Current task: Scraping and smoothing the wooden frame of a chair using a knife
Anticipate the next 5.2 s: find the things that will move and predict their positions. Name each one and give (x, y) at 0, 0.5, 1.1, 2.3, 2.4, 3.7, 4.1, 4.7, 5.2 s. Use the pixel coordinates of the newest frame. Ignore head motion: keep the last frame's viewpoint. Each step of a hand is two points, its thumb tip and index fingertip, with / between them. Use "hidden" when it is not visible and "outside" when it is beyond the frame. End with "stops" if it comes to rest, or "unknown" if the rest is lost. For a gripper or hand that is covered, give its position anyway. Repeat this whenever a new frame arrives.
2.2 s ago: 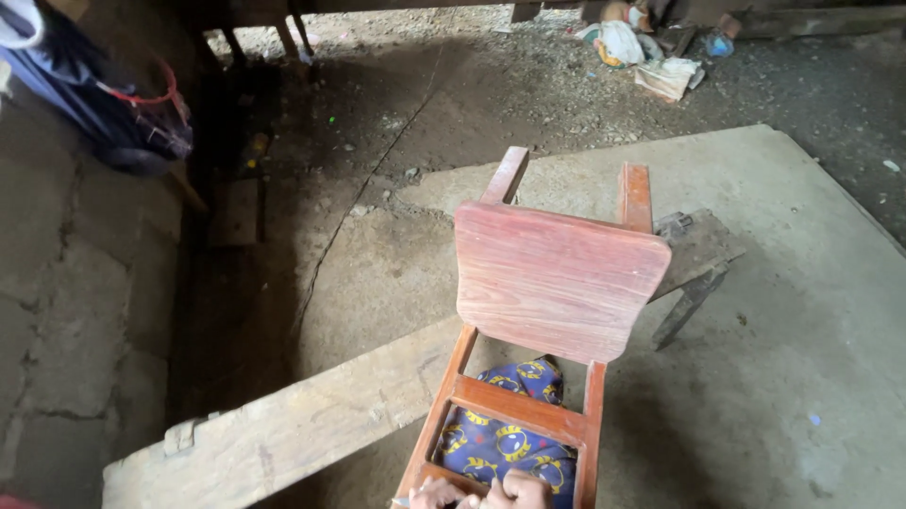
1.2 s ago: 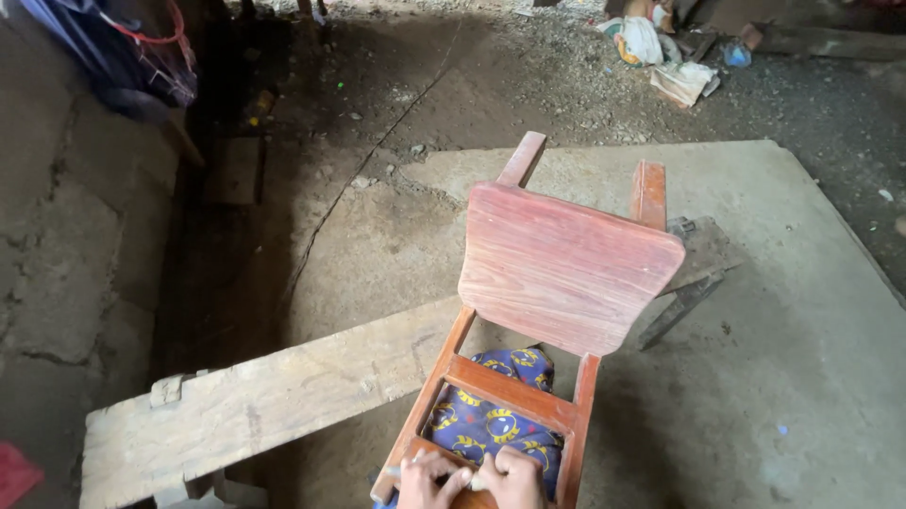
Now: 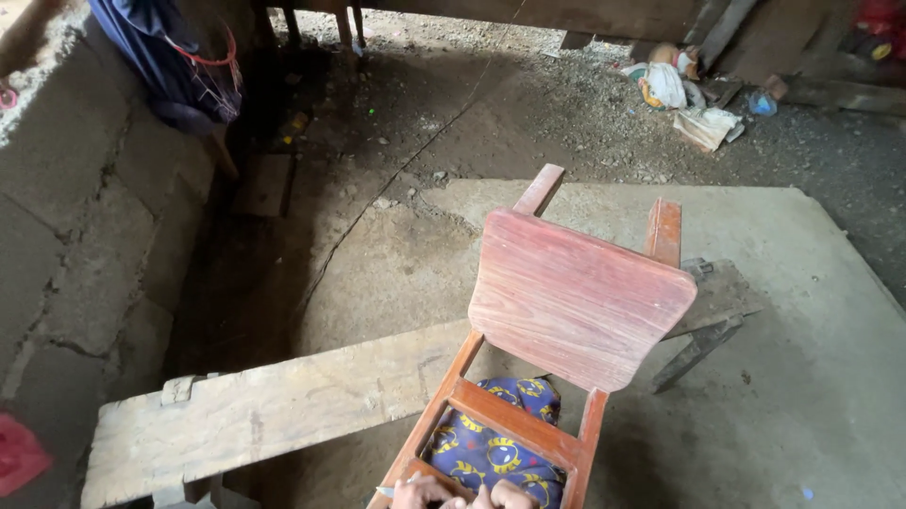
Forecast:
knife with pale handle: (442, 502) (447, 498) (455, 488) (455, 482) (462, 469) (445, 483) (449, 481) (454, 478) (448, 482)
left hand: (465, 499)/(450, 505) (473, 494)/(460, 499) (473, 488)/(462, 492) (471, 480)/(464, 483) (477, 473)/(469, 477) (461, 481)/(450, 485) unknown
right hand: (483, 486)/outside (494, 484)/(510, 507) (493, 475)/(507, 498) (492, 468)/(506, 489) (498, 462)/(512, 483) (482, 467)/(501, 488) unknown

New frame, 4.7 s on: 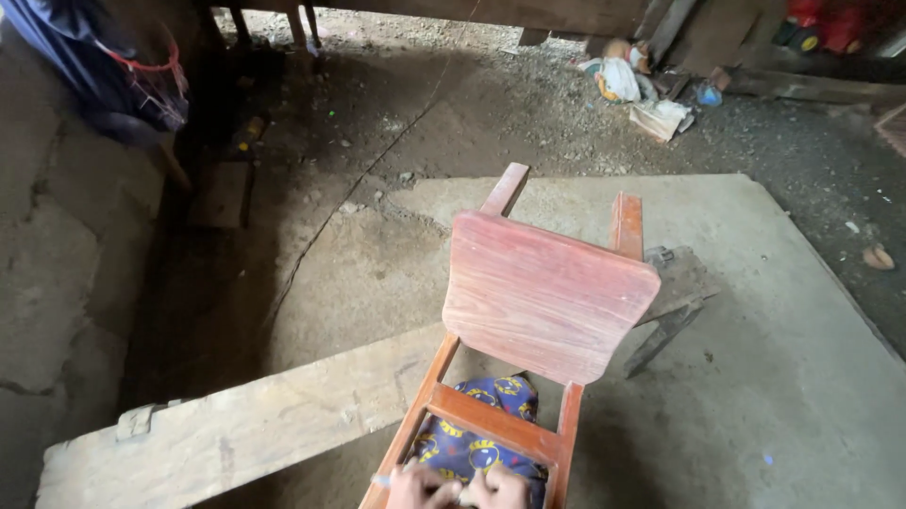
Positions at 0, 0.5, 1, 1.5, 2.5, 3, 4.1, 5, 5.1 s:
knife with pale handle: (442, 491) (434, 496) (437, 495) (454, 476) (446, 493) (440, 488) (438, 494) (440, 488) (443, 482)
left hand: (459, 489)/(446, 494) (450, 494)/(446, 492) (454, 489)/(445, 491) (470, 472)/(461, 479) (458, 489)/(449, 494) (453, 487)/(446, 489) (456, 494)/(445, 499) (457, 490)/(449, 493) (461, 484)/(452, 487)
right hand: (479, 476)/(492, 495) (474, 477)/(493, 498) (475, 469)/(494, 489) (489, 458)/(504, 481) (479, 470)/(498, 492) (474, 471)/(491, 494) (472, 478)/(491, 502) (472, 474)/(491, 495) (468, 474)/(474, 483)

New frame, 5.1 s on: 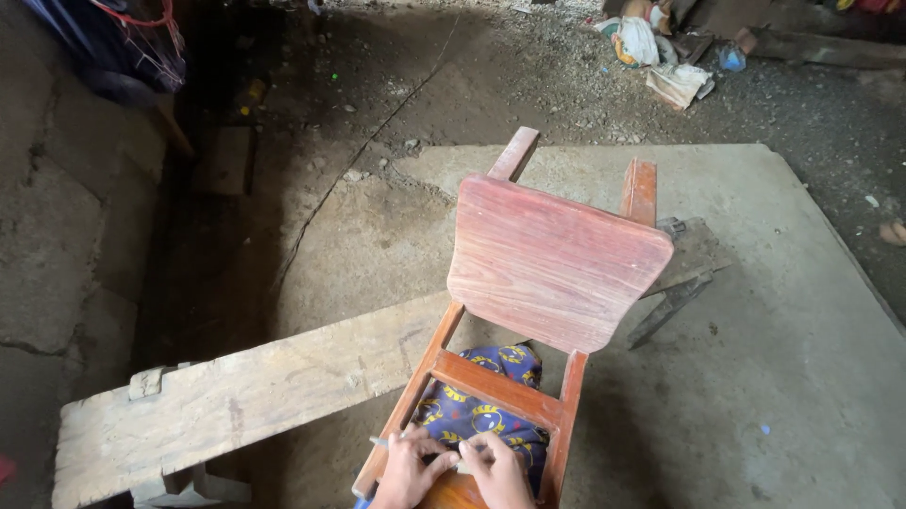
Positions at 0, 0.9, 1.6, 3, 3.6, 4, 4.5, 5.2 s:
knife with pale handle: (439, 455) (441, 452) (430, 455) (440, 438) (433, 447) (437, 443) stops
left hand: (457, 458)/(448, 461) (457, 454)/(451, 453) (451, 458)/(442, 461) (464, 438)/(454, 445) (454, 447)/(445, 453) (459, 445)/(450, 449) (459, 437)/(449, 443) (464, 439)/(454, 445)
right hand: (465, 449)/(470, 458) (460, 468)/(476, 470) (443, 475)/(457, 474) (463, 455)/(474, 451) (456, 461)/(465, 458) (457, 459)/(469, 453) stops

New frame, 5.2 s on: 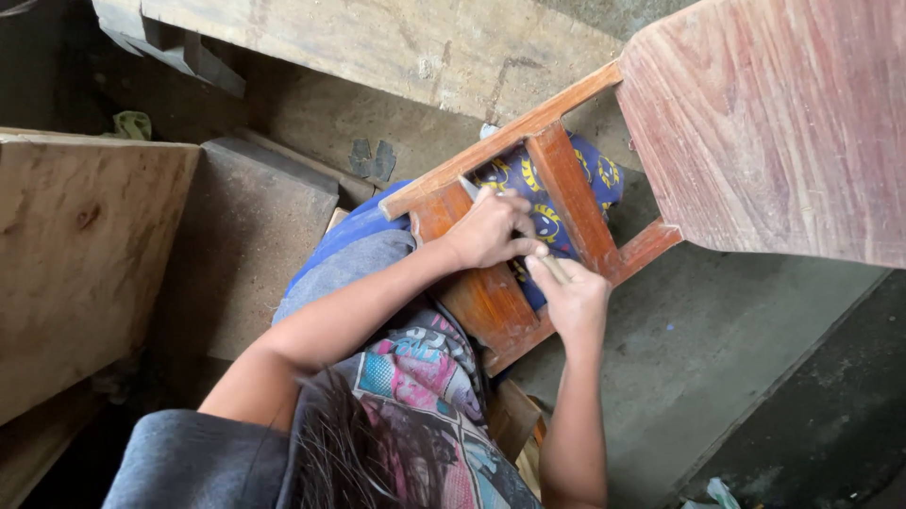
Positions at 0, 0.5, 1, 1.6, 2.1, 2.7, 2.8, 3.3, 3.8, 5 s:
right hand: (527, 264)/(540, 264) (521, 270)/(535, 270) (529, 269)/(543, 269) (531, 266)/(544, 268) (518, 271)/(532, 273) (525, 261)/(537, 266) (523, 262)/(537, 266) (524, 261)/(535, 263) (511, 267)/(522, 269) (517, 263)/(528, 263)

